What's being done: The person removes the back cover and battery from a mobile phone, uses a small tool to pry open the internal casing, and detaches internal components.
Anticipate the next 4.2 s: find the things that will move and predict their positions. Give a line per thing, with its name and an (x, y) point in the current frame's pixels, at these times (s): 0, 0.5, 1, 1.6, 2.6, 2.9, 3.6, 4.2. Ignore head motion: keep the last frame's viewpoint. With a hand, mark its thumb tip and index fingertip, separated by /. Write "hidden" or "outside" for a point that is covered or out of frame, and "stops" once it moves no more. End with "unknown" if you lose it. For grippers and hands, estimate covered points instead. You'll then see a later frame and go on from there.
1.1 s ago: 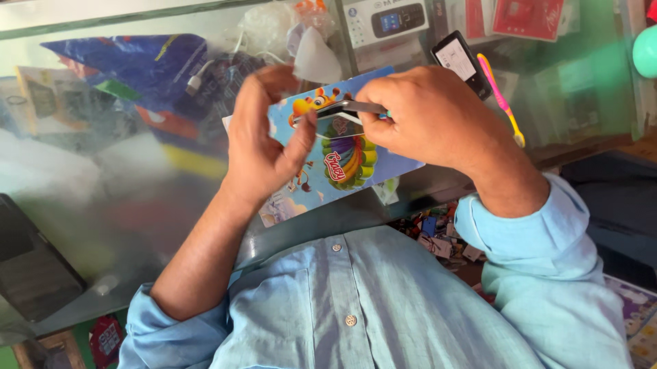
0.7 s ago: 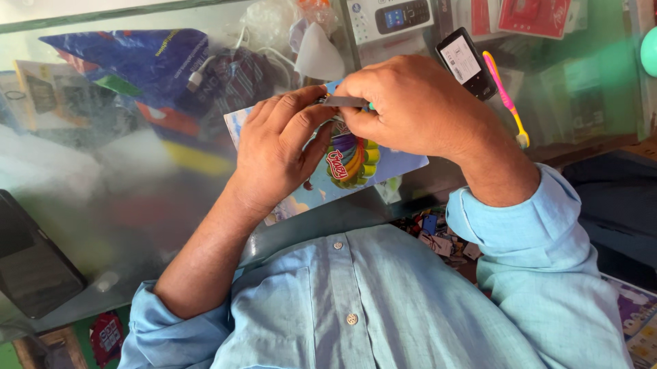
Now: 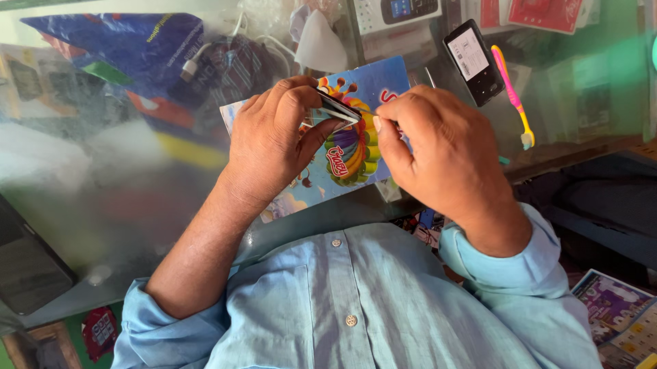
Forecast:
green-handled metal pry tool: (421, 133) (416, 146) (442, 115) (427, 132) (391, 149) (395, 149) (386, 158) (390, 162)
left hand: (341, 127)/(314, 97) (340, 126)/(314, 98) (337, 129)/(320, 106) (338, 125)/(325, 112) (327, 127)/(317, 124) (318, 129)/(314, 123) (320, 130)/(313, 124) (316, 144)/(324, 116)
right hand: (380, 120)/(391, 115) (363, 128)/(379, 133) (369, 121)/(387, 123) (365, 128)/(381, 128) (356, 145)/(354, 140) (358, 154)/(363, 142) (344, 151)/(355, 145) (359, 154)/(364, 149)

